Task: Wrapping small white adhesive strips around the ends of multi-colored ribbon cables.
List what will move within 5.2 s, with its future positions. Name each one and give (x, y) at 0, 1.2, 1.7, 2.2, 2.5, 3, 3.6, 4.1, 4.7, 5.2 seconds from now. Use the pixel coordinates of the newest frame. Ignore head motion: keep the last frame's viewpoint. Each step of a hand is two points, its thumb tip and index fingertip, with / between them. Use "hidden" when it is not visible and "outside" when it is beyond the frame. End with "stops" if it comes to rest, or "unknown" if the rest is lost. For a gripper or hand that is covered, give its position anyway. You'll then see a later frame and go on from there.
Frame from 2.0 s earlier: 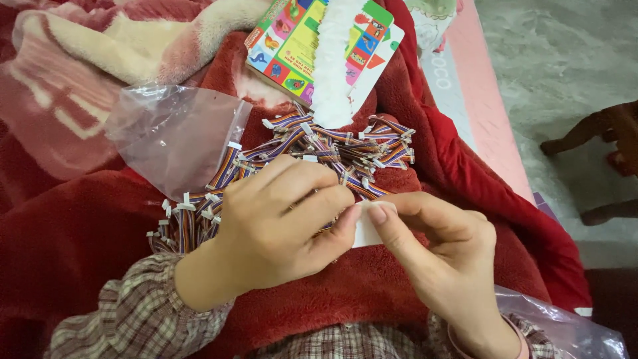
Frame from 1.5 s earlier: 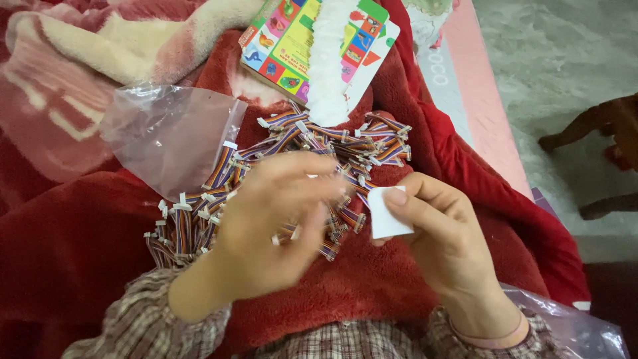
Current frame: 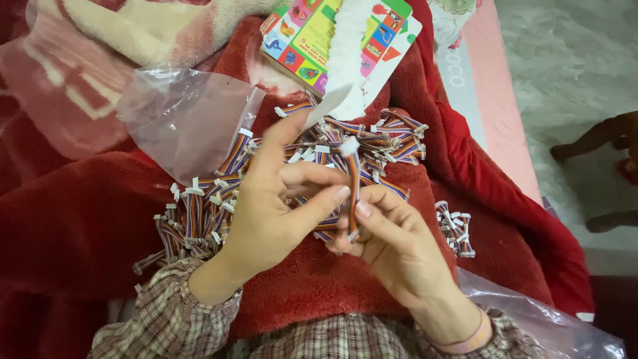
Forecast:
small white adhesive strip: (327, 106) (401, 164) (369, 190) (365, 196) (366, 212) (363, 208) (356, 201) (361, 201) (356, 210) (362, 244)
multi-colored ribbon cable: (353, 189) (356, 262) (405, 205) (394, 204) (377, 200) (377, 195) (371, 192) (357, 192) (347, 220) (376, 239)
left hand: (337, 202)/(309, 118) (348, 275)/(370, 166) (352, 205)/(353, 178) (347, 199)/(348, 191) (373, 223)/(367, 218) (375, 217)/(364, 214) (373, 207)/(355, 212) (362, 184)/(353, 189) (343, 235)/(358, 226) (344, 252)/(357, 239)
right hand: (365, 210)/(356, 207) (368, 281)/(354, 276) (408, 218)/(395, 219) (399, 215)/(389, 217) (383, 217)/(369, 204) (380, 217)/(368, 199) (380, 226)/(366, 205) (379, 227)/(381, 213) (373, 237)/(373, 227) (372, 251)/(363, 222)

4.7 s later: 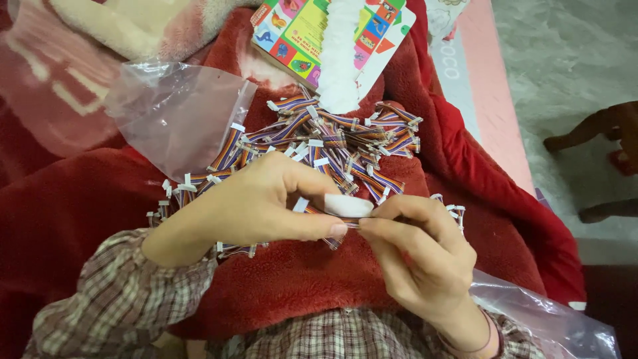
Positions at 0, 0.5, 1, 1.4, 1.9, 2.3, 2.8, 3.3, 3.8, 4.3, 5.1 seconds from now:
small white adhesive strip: (348, 205) (354, 240) (352, 237) (346, 229) (343, 242) (356, 242) (348, 256) (348, 258) hidden hidden hidden
multi-colored ribbon cable: (339, 216) (368, 235) (350, 236) (340, 231) (343, 243) (365, 242) (348, 257) (348, 259) hidden hidden hidden
long sheet of white adhesive strips: (340, 54) (340, 54) (340, 54) (340, 54) (340, 54) (340, 54) (340, 54) (340, 54) (340, 54) (340, 54) (340, 3)
left hand: (335, 231)/(350, 222) (336, 249)/(349, 236) (333, 242)/(334, 238) (345, 254)/(345, 228) (339, 242)/(338, 242) (343, 239)/(356, 227) (341, 255)/(327, 263) (349, 249)/(331, 247) (298, 97)/(291, 97) (325, 91)/(316, 96) (321, 101)/(326, 96)
right hand: (366, 233)/(366, 223) (365, 247)/(356, 217) (371, 254)/(362, 239) (366, 248)/(362, 233) (364, 256)/(353, 242) (365, 255)/(370, 245) (371, 267)/(373, 256) (369, 269)/(360, 258) (445, 230)/(447, 230) (417, 107)/(418, 100) (355, 80)/(345, 86)

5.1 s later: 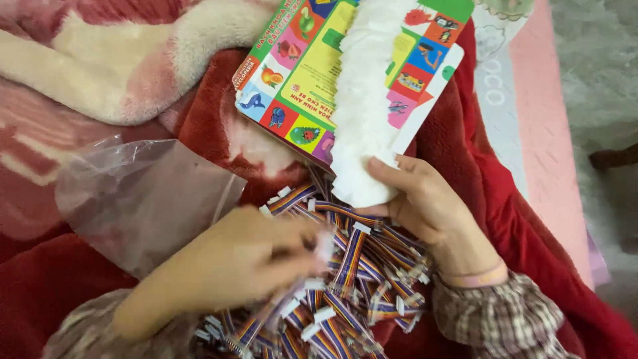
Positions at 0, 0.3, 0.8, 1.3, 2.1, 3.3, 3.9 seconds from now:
long sheet of white adhesive strips: (365, 102) (354, 100) (349, 99) (353, 106) stops
left hand: (313, 275)/(323, 242) (320, 186)/(309, 191) (329, 176)/(333, 160) (332, 185)/(328, 172) (333, 179)/(327, 169) (340, 188)/(341, 145) (379, 284)/(378, 258)
right hand: (378, 166)/(358, 162) (365, 183)/(353, 162) (357, 193)/(344, 161) (359, 200)/(347, 169) (359, 202)/(346, 170) (373, 154)/(352, 163) (374, 154)/(351, 150)

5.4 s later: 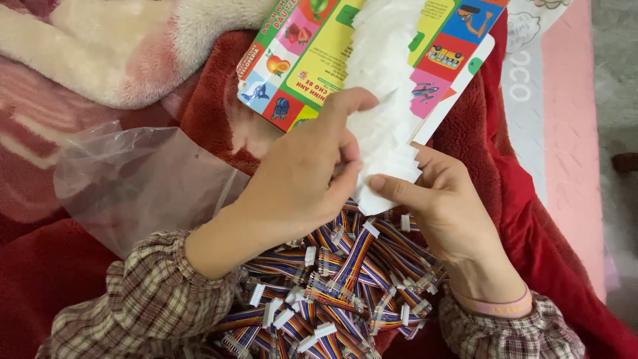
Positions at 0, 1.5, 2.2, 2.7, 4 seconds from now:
long sheet of white adhesive strips: (383, 105) (375, 121) stops
small white adhesive strip: (374, 115) (416, 321) outside outside outside
left hand: (352, 168)/(367, 103) outside/(394, 307) unknown
right hand: (379, 187)/(373, 150) (408, 352)/(394, 286) outside outside outside

